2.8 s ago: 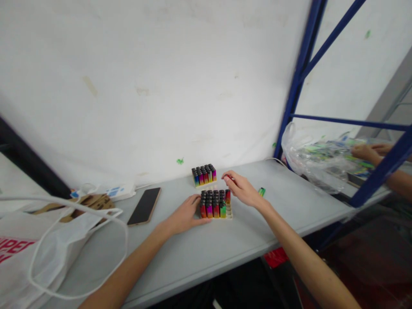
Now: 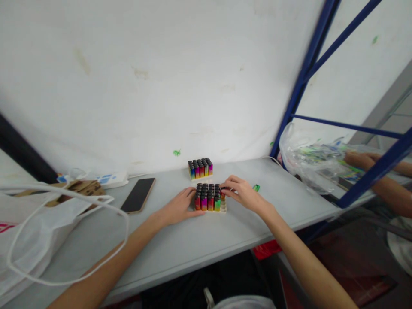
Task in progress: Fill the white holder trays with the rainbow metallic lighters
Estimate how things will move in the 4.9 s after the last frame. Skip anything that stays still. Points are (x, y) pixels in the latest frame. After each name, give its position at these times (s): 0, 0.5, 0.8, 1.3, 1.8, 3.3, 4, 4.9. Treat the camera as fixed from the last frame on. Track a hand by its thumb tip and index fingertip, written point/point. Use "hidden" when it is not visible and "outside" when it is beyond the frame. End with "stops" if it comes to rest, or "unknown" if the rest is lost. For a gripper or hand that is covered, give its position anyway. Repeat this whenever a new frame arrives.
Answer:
green-yellow metallic lighter: (256, 189) (256, 189) (256, 189) (240, 175) (237, 182) (230, 197) (226, 201) (225, 201)
right hand: (223, 191)/(219, 190) (229, 198)/(223, 178) (252, 188)/(254, 179) (233, 176)/(234, 181) (230, 179)/(237, 189) (226, 198)/(226, 200) (226, 200)/(223, 202) (226, 201)/(227, 202)

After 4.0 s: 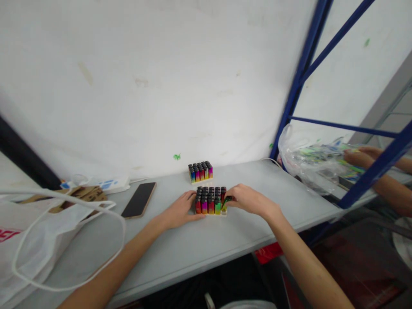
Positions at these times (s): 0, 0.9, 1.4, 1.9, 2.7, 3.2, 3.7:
white holder tray of rainbow lighters: (211, 202) (211, 202) (211, 202) (207, 192) (206, 183) (203, 194) (204, 196)
green-yellow metallic lighter: (226, 203) (225, 204) (225, 201) (218, 191) stops
left hand: (205, 216)/(204, 196) (204, 217)/(204, 197) (204, 217)/(204, 197) (203, 204)/(198, 190) (194, 165)/(195, 165) (193, 173)/(194, 170) (187, 171)/(190, 171)
right hand: (226, 203)/(224, 205) (226, 203)/(228, 205) (225, 208)/(233, 212) (220, 198)/(223, 199) (213, 160)/(203, 165) unknown

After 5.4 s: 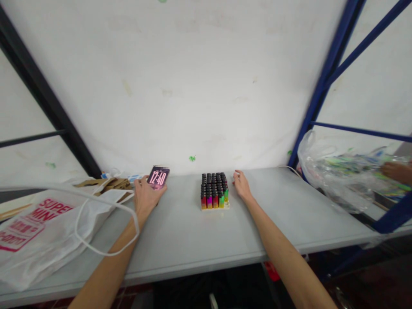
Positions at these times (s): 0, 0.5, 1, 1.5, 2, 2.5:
black smartphone: (156, 182) (155, 181) (155, 182) (155, 187) (153, 193) (153, 195)
left hand: (165, 185)/(149, 176) (163, 185)/(148, 177) (164, 186)/(148, 178) (164, 188)/(148, 184) (168, 190)/(158, 182) (199, 198)/(202, 186)
right hand: (235, 173)/(234, 171) (234, 174)/(232, 172) (233, 174)/(231, 173) (233, 174)/(230, 175) (220, 169)/(218, 171) (207, 172)/(214, 175)

